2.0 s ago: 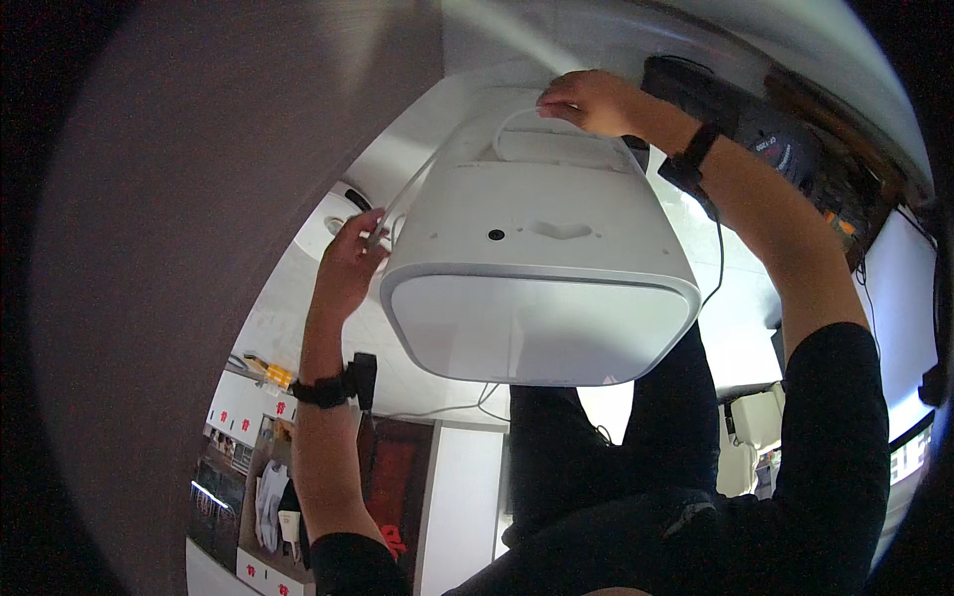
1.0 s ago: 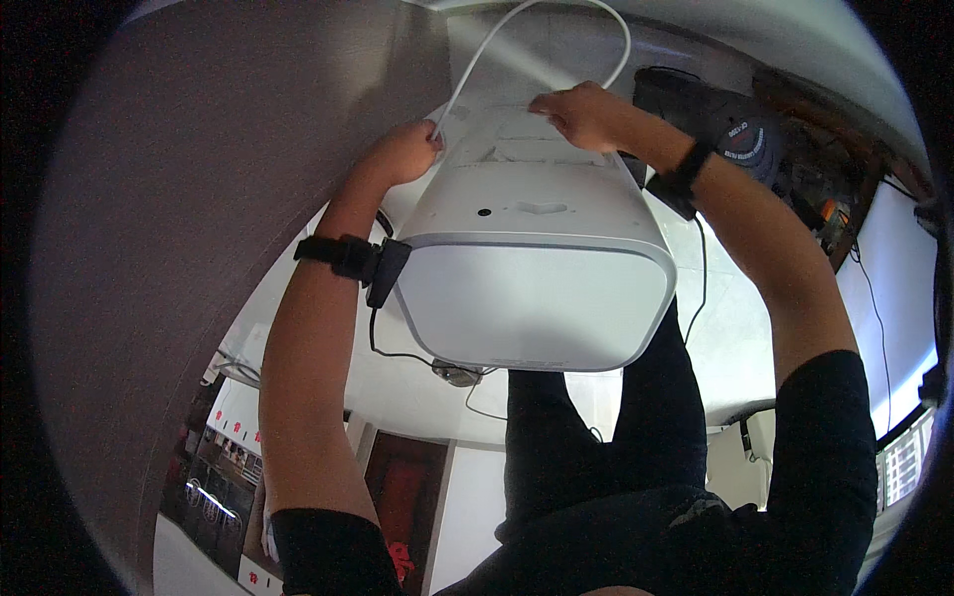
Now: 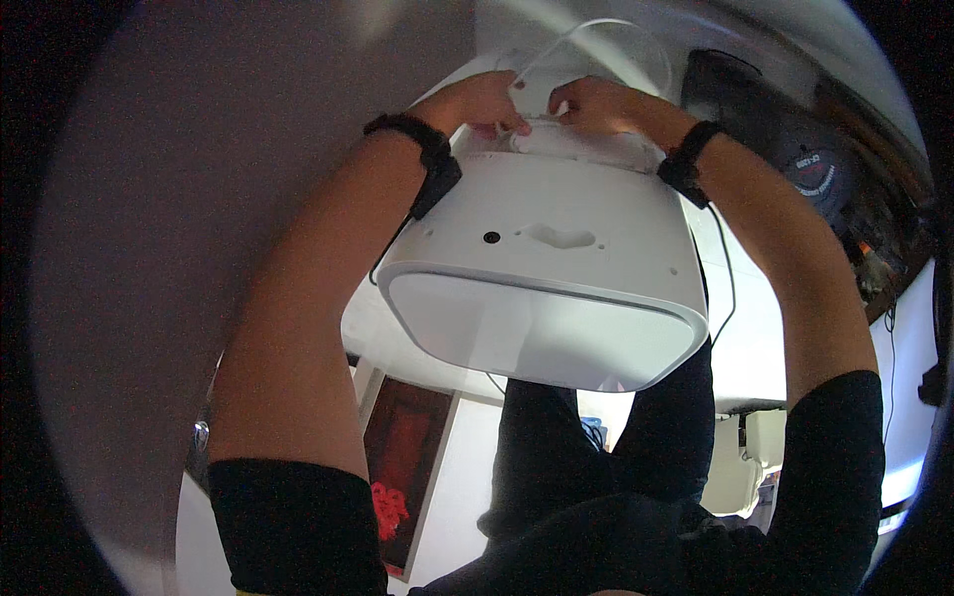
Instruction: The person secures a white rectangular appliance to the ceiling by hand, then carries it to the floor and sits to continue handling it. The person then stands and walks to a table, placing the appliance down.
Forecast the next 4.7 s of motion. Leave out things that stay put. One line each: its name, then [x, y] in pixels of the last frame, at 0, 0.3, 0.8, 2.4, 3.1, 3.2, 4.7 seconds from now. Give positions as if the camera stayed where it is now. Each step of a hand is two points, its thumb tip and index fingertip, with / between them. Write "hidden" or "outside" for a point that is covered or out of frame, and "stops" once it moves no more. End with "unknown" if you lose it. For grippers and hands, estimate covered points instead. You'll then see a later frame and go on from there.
white power cord with plug: [584, 25] [583, 41] [564, 121] [635, 122] [641, 117] [642, 117] [648, 120]
left hand: [536, 134]/[519, 88] [536, 130]/[512, 75] [550, 133]/[539, 124] [559, 115]/[549, 120] [567, 111]/[563, 108] [567, 111]/[563, 107] [586, 108]/[585, 106]
right hand: [560, 121]/[565, 119] [576, 126]/[584, 118] [576, 122]/[601, 121] [668, 133]/[669, 135] [684, 133]/[678, 129] stops

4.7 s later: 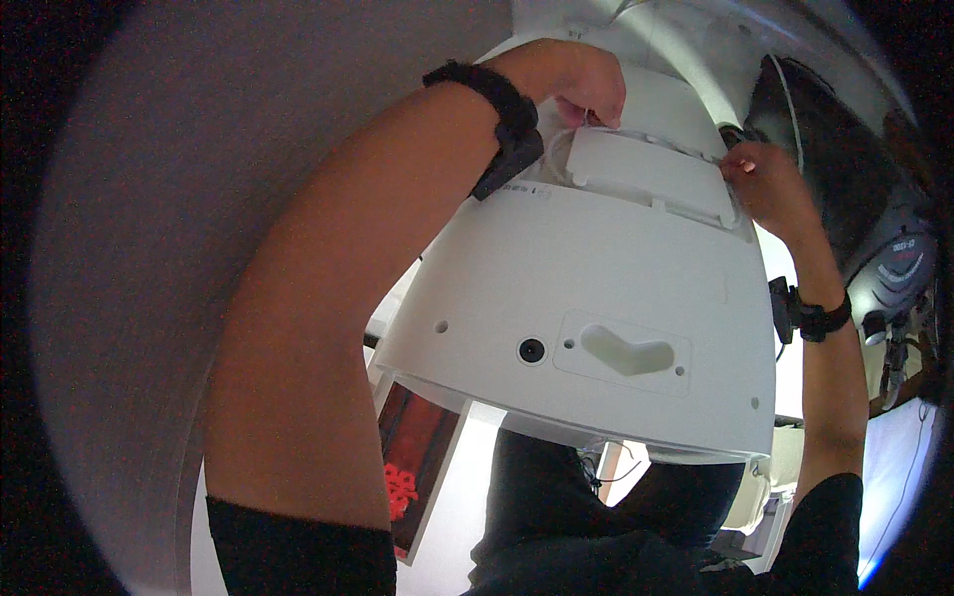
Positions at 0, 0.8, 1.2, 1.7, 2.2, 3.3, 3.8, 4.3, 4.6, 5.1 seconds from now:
white power cord with plug: [693, 152] [699, 142] [701, 144] [844, 162] [832, 162] [689, 62] [559, 63] [582, 145] [672, 167] [711, 188]
left hand: [609, 130]/[609, 125] [630, 124]/[630, 116] [622, 118]/[624, 109] [710, 198]/[730, 177] [722, 205]/[737, 204] [763, 234]/[730, 241] [562, 22]/[565, 31] [497, 119]/[499, 71] [637, 163]/[641, 148] [698, 182]/[693, 171]
right hand: [731, 172]/[726, 169] [740, 167]/[725, 155] [744, 172]/[731, 162] [755, 222]/[756, 196] [871, 137]/[880, 125] [743, 193]/[723, 169] [737, 190]/[725, 184] [720, 188]/[732, 188] [718, 189]/[733, 189] [732, 197]/[730, 191]

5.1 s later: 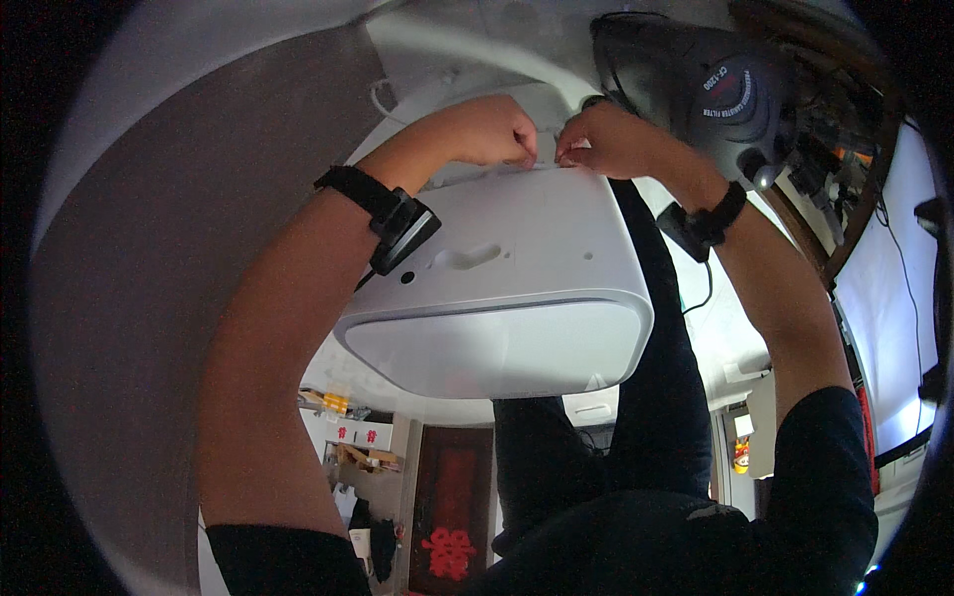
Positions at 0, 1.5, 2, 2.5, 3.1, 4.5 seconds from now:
white power cord with plug: [544, 164] [439, 182] [421, 188] [420, 178] [435, 185] [388, 187]
left hand: [527, 165]/[524, 160] [423, 186]/[411, 178] [404, 171]/[396, 168] [415, 148]/[419, 141] [445, 170]/[433, 147] [417, 133]/[415, 135]
right hand: [564, 161]/[567, 158] [534, 159]/[525, 160] [546, 94]/[533, 94] [551, 80]/[538, 78] [654, 214]/[638, 204] [634, 173]/[610, 160]

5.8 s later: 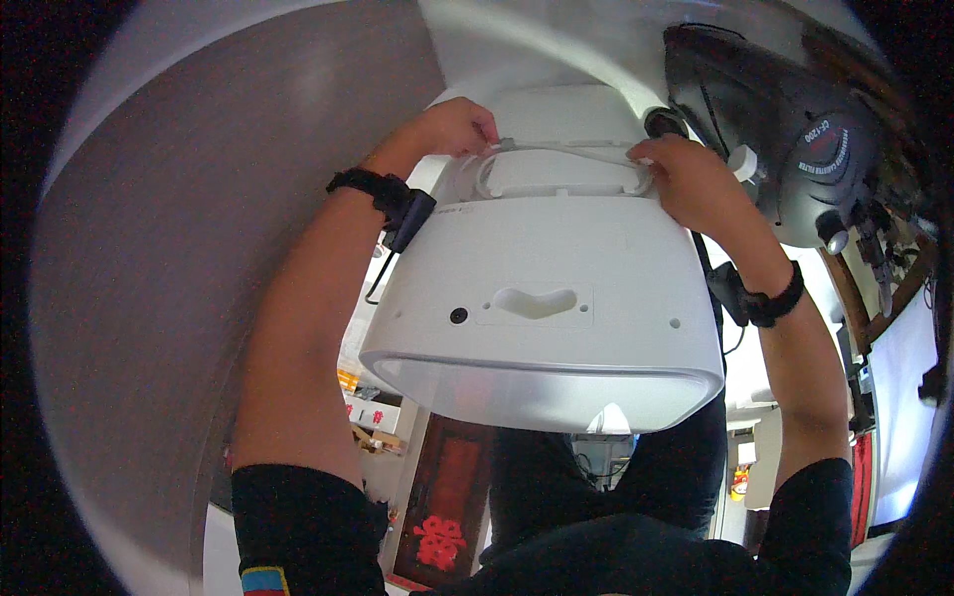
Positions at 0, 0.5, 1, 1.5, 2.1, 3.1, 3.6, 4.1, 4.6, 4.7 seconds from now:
white power cord with plug: [563, 150] [581, 144] [567, 145] [571, 144] [571, 143] [565, 144] [558, 145] [560, 145] [588, 144] [586, 144]
left hand: [492, 153]/[493, 145] [508, 148]/[503, 140] [487, 152]/[494, 142] [499, 152]/[505, 146] [506, 149]/[507, 149] [493, 155]/[506, 144] [486, 156]/[488, 151] [492, 164]/[490, 156] [546, 148]/[543, 141] [549, 146]/[541, 138]
right hand: [663, 168]/[641, 154] [647, 152]/[633, 146] [651, 155]/[630, 146] [643, 150]/[630, 146] [629, 158]/[633, 152] [633, 158]/[626, 148] [638, 153]/[623, 149] stops

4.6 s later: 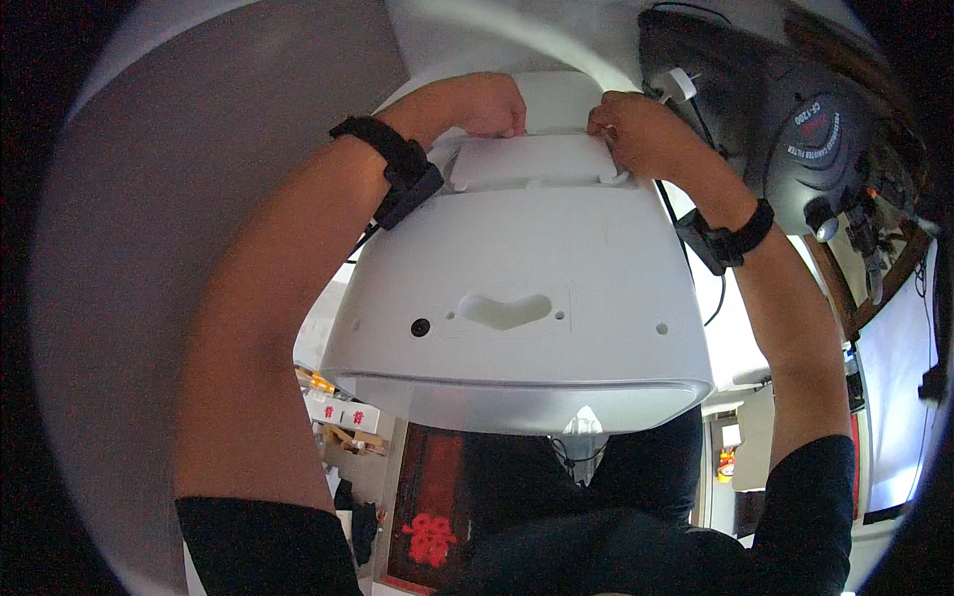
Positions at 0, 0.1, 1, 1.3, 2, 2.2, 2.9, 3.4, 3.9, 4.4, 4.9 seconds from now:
white rectangular appliance: [522, 276] [522, 276] [522, 276] [522, 276] [522, 276] [522, 276] [522, 276] [522, 276] [522, 276] [535, 306] [545, 287]
white power cord with plug: [558, 131] [555, 131] [574, 134] [576, 133] [575, 120] [576, 116] [592, 119] [543, 326] [503, 334] [487, 330] [543, 307]
left hand: [512, 136]/[509, 130] [515, 134]/[506, 126] [537, 137]/[540, 135] [543, 142]/[538, 133] [541, 135]/[535, 131] [535, 136]/[537, 133] [480, 127]/[499, 114] [416, 243]/[424, 178] [512, 443]/[504, 417] [510, 379]/[501, 369] [515, 460]/[511, 454]
right hand: [612, 136]/[602, 130] [612, 134]/[605, 129] [610, 142]/[607, 135] [627, 158]/[619, 143] [629, 127]/[616, 109] [601, 98]/[605, 90] [630, 148]/[618, 135] [563, 435]/[532, 423] [540, 455]/[523, 440] [425, 343]/[512, 248] [482, 319]/[541, 197]

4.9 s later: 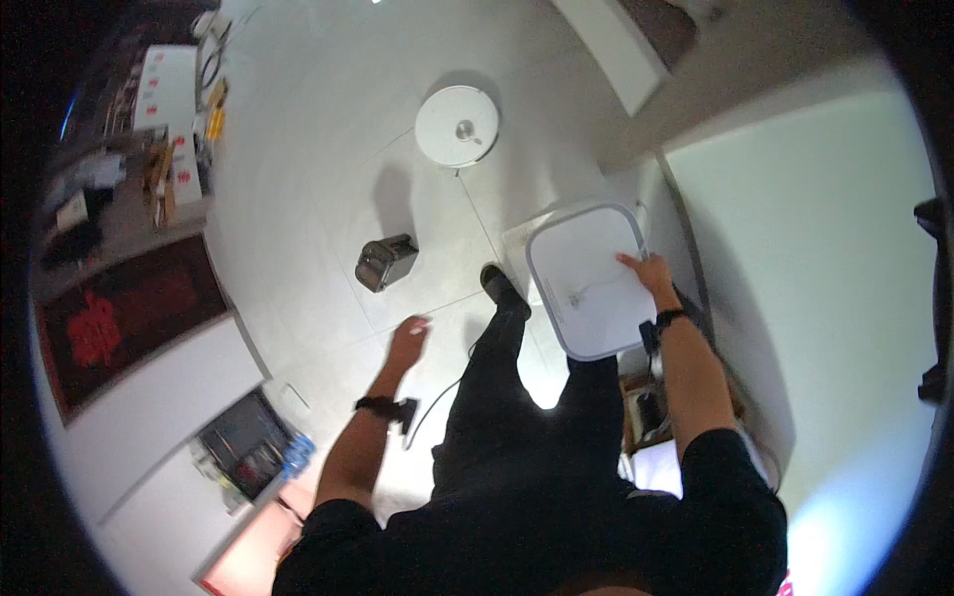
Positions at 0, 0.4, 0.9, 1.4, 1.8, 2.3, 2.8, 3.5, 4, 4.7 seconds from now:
white rectangular appliance: [586, 279] [592, 285] [570, 284] [551, 281] [515, 293] [361, 309] [204, 244] [194, 190] [205, 123] [219, 39]
white power cord with plug: [611, 279] [618, 284] [596, 283] [576, 270] [523, 272] [332, 263] [155, 201] [176, 162] [197, 113] [205, 39]
left hand: [426, 329]/[426, 323] [383, 402]/[386, 398] [374, 415]/[378, 410] [412, 483]/[412, 476] [416, 523]/[415, 517] [343, 525]/[345, 522] [295, 467]/[295, 464] [206, 398]/[208, 397] [161, 292]/[162, 293] [134, 97]/[136, 96]
right hand: [618, 258]/[647, 262] [618, 259]/[641, 271] [588, 262]/[627, 270] [571, 254]/[604, 265] [516, 263]/[554, 264] [284, 271]/[353, 234] [130, 222]/[150, 164] [158, 163]/[180, 144] [190, 101]/[198, 106] [200, 28]/[209, 33]

